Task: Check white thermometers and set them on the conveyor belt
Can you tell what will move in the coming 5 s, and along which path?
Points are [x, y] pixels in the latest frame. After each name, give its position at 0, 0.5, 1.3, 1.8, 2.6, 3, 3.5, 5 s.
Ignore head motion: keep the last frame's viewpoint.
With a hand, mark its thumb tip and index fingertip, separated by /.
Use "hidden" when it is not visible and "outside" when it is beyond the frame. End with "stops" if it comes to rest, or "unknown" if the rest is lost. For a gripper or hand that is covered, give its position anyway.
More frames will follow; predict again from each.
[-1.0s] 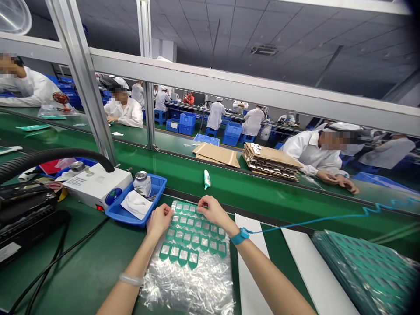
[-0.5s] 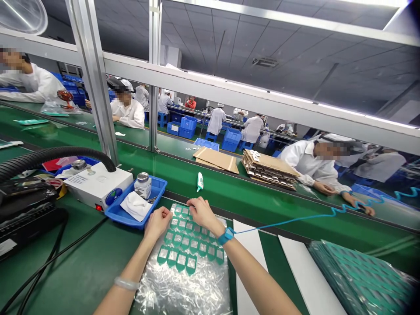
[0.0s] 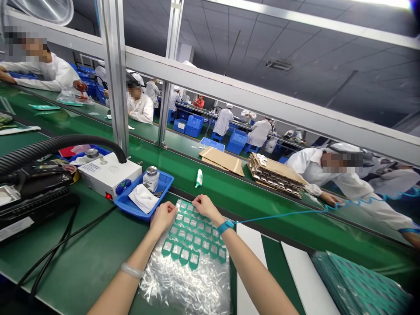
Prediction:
small green thermometer faceplate: [191, 207] [202, 242] [204, 264] stops
right hand: [194, 202]/[195, 208] [207, 229]/[209, 237] [193, 207]/[190, 209] [193, 208]/[191, 208] [224, 219]/[224, 219] [228, 223]/[231, 221] [263, 270]/[262, 272] outside/[216, 298]

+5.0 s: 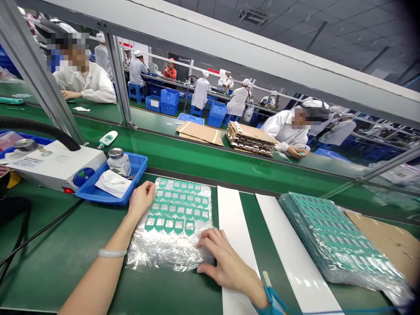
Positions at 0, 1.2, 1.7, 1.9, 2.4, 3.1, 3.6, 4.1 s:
right hand: [200, 264]/[199, 251] [217, 261]/[210, 261] [218, 256]/[206, 250] [209, 263]/[195, 255] [205, 261]/[191, 254] [183, 285]/[173, 261] [200, 291]/[192, 261] [231, 252]/[224, 251]

